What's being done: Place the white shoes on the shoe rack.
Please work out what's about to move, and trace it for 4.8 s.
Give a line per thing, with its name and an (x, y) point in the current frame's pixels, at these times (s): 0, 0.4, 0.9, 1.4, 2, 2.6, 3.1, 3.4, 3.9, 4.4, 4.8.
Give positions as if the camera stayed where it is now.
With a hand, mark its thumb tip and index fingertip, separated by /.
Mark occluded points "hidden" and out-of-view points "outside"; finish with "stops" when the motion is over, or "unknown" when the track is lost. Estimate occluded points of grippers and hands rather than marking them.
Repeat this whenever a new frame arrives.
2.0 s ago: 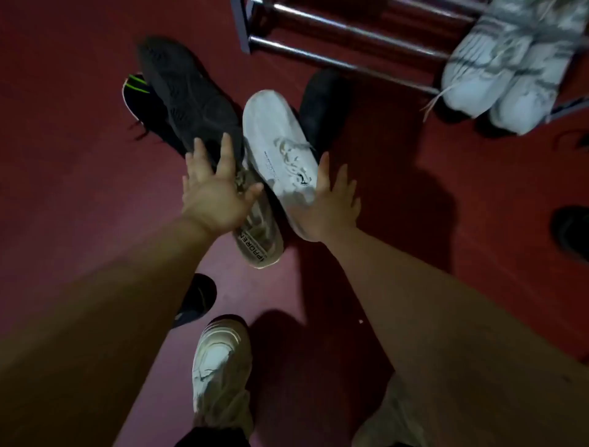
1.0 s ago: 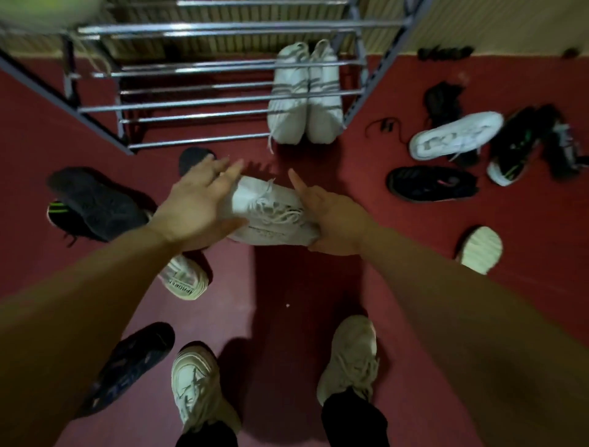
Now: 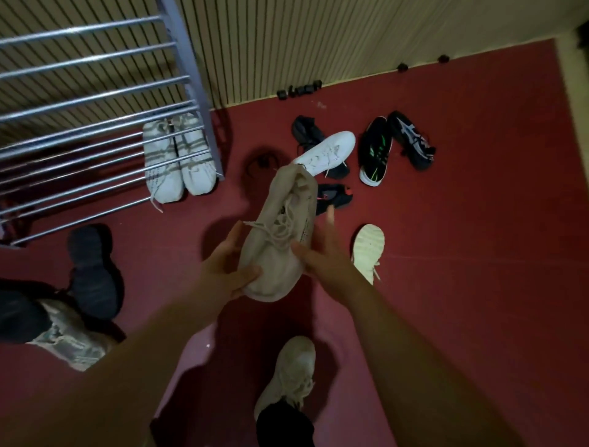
white lace-up sneaker: (279, 232) (311, 217) (260, 230) (263, 230) stops
white lace-up sneaker: (325, 154) (325, 154) (325, 154) (325, 154) (325, 154) (325, 154) (325, 154) (328, 151) (296, 145) (290, 148) (275, 183)
left hand: (265, 270)/(250, 226) (304, 273)/(290, 214) (264, 272)/(239, 226) (268, 265)/(251, 228) (253, 243)/(244, 210) (267, 213)/(248, 187) (272, 200)/(247, 177) (276, 195)/(256, 171) (272, 200)/(253, 176) (281, 202)/(263, 165) (263, 226)/(256, 186)
right hand: (289, 246)/(327, 205) (316, 243)/(329, 199) (259, 239)/(269, 210) (269, 241)/(273, 220) (293, 252)/(292, 223) (298, 213)/(307, 180) (305, 179)/(297, 147) (309, 173)/(295, 149) (287, 160)/(296, 125) (270, 145)/(299, 110) (268, 157)/(297, 144)

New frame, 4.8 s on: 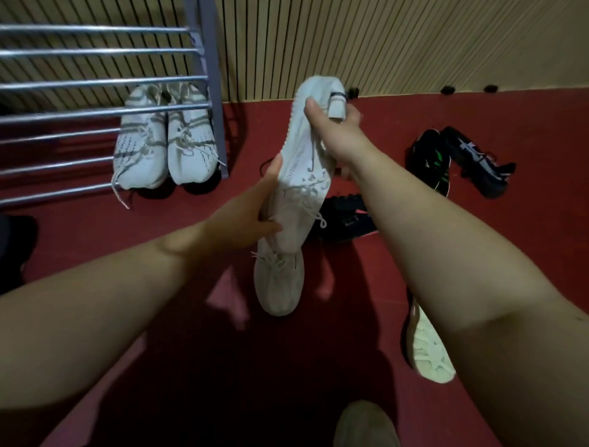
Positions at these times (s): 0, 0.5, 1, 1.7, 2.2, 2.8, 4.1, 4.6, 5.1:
white lace-up sneaker: (279, 275) (279, 275) (279, 243) (287, 232) (350, 182) (424, 58) outside outside outside
white lace-up sneaker: (306, 166) (227, 253) (233, 252) (237, 240) (286, 182) (329, 59) outside outside outside
left hand: (281, 226)/(278, 151) (217, 295)/(208, 236) (238, 302)/(206, 243) (244, 288)/(233, 244) (281, 239)/(273, 174) (329, 150)/(311, 38) outside outside outside
right hand: (304, 101)/(345, 106) (290, 252)/(321, 235) (281, 292)/(307, 249) (293, 271)/(315, 230) (350, 232)/(370, 182) (417, 145)/(463, 75) outside outside outside

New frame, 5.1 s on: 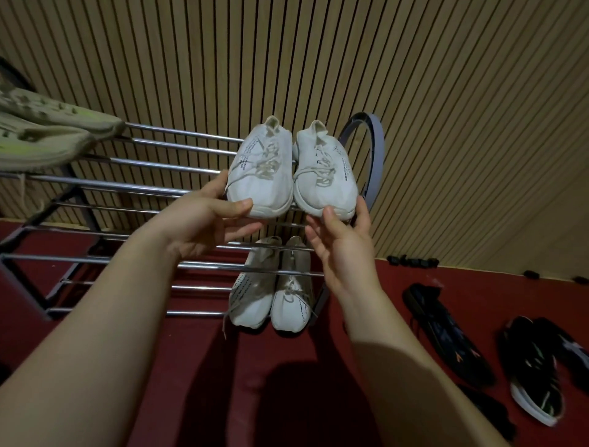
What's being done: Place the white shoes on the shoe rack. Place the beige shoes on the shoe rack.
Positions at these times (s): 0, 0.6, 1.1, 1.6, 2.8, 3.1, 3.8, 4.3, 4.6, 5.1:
white lace-up sneaker: (324, 172) (329, 188) stops
beige sneaker with gray and pink trim: outside outside outside outside outside outside (533, 404) (468, 406) (392, 418) (260, 435)
left hand: (253, 211)/(260, 169) (267, 223)/(236, 179) (412, 398)/(382, 320) outside/(472, 412) outside/(491, 422) (468, 446)/(516, 442) (477, 409)/(484, 362) outside/(438, 399) outside/(347, 378) outside/(224, 404)
right hand: (321, 210)/(349, 192) (325, 258)/(365, 229) (460, 376)/(500, 352) outside outside/(534, 419) outside/(547, 401) outside/(553, 417) outside/(485, 406) outside/(405, 410) outside/(287, 410)

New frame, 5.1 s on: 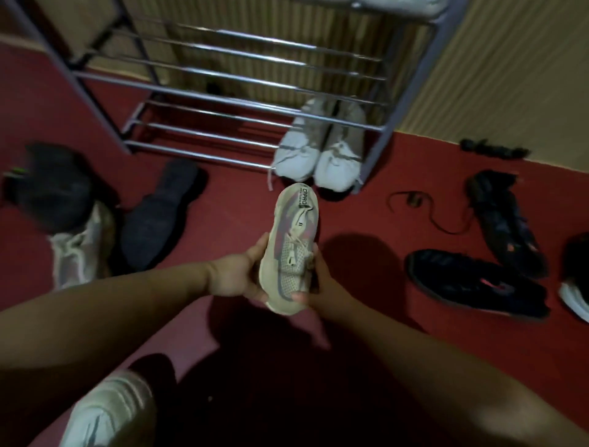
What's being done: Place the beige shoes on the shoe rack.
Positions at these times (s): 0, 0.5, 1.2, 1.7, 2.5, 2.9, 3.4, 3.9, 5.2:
beige sneaker with gray and pink trim: (291, 249) (258, 266) (254, 277) (254, 277) (254, 277) (254, 277) (257, 266) (261, 256) (275, 140)
beige sneaker with gray and pink trim: (81, 251) (81, 251) (71, 261) (81, 264) (297, 260) (335, 265) (305, 265) (316, 257) (344, 152)
left hand: (267, 300)/(264, 231) (226, 311)/(236, 255) (122, 282)/(63, 263) (136, 274)/(78, 273) (243, 295)/(263, 210) (293, 245)/(307, 188) (267, 305)/(237, 275) (259, 292)/(263, 254) (257, 184)/(270, 129)
right hand: (293, 300)/(318, 247) (259, 303)/(279, 251) (184, 290)/(191, 241) (205, 254)/(214, 205) (319, 241)/(331, 191) (363, 276)/(367, 251) (291, 306)/(334, 277) (320, 300)/(347, 257) (340, 217)/(375, 159)

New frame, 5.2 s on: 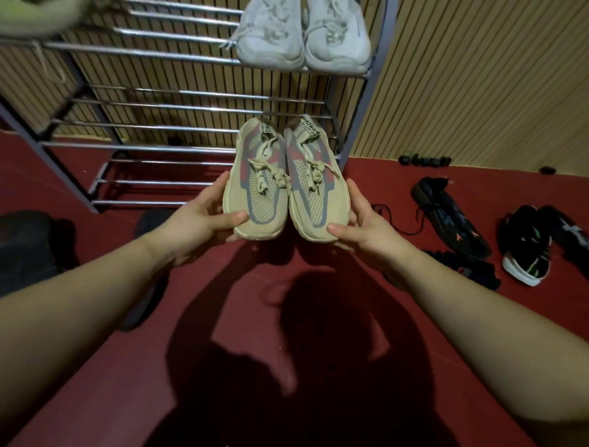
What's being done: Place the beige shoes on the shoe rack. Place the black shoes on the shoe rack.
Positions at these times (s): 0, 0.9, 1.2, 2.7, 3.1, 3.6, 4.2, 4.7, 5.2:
beige sneaker with gray and pink trim: (259, 179) (269, 142) (269, 138) (269, 127) stops
beige sneaker with gray and pink trim: (316, 180) (318, 143) (318, 140) (316, 130) stops
black sneaker with red heel tab: (463, 268) (463, 268) (463, 268) (463, 268) (463, 268) (396, 269) (324, 275) (333, 276) (333, 276)
black sneaker with gray mesh pattern: (149, 267) (149, 267) (149, 267) (149, 267) (149, 267) (149, 267) (142, 248) (147, 256) (169, 258)
left hand: (248, 218)/(250, 170) (264, 183)/(259, 149) (264, 173)/(262, 144) (350, 255)/(324, 215) (350, 270)/(323, 232) (303, 281)/(283, 247) (175, 282)/(141, 240) (163, 279)/(130, 237) (156, 266)/(145, 227)
right hand: (323, 234)/(340, 182) (320, 178)/(334, 148) (312, 178)/(338, 159) (399, 292)/(395, 240) (409, 298)/(396, 245) (366, 296)/(344, 256) (263, 322)/(233, 279) (224, 316)/(205, 270) (234, 306)/(220, 258)

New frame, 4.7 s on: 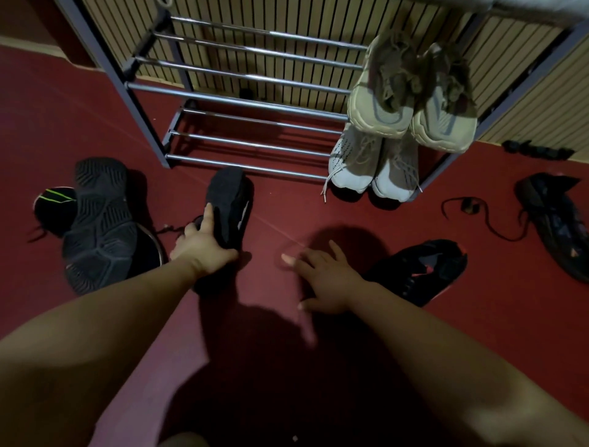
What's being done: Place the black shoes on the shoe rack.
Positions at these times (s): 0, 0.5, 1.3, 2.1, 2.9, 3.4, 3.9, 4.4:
black sneaker with gray mesh pattern: (222, 224) (243, 230) (202, 229) stops
black and navy sneaker with orange logo: hidden hidden outside outside (62, 382) stops
black sneaker with red heel tab: (99, 225) (99, 225) (99, 225) (99, 225) (105, 216) (69, 223) (23, 261) (23, 260)
left hand: (238, 252)/(206, 201) (235, 239)/(226, 194) (157, 283)/(130, 226) outside/(42, 394) (138, 267)/(83, 236) (55, 270)/(20, 251) (38, 282)/outside (64, 283)/outside
right hand: (299, 303)/(282, 249) (310, 293)/(298, 239) (233, 308)/(214, 249) (94, 397)/(59, 336) (181, 308)/(165, 250) (126, 298)/(118, 237) (108, 305)/(97, 247) (158, 298)/(148, 242)

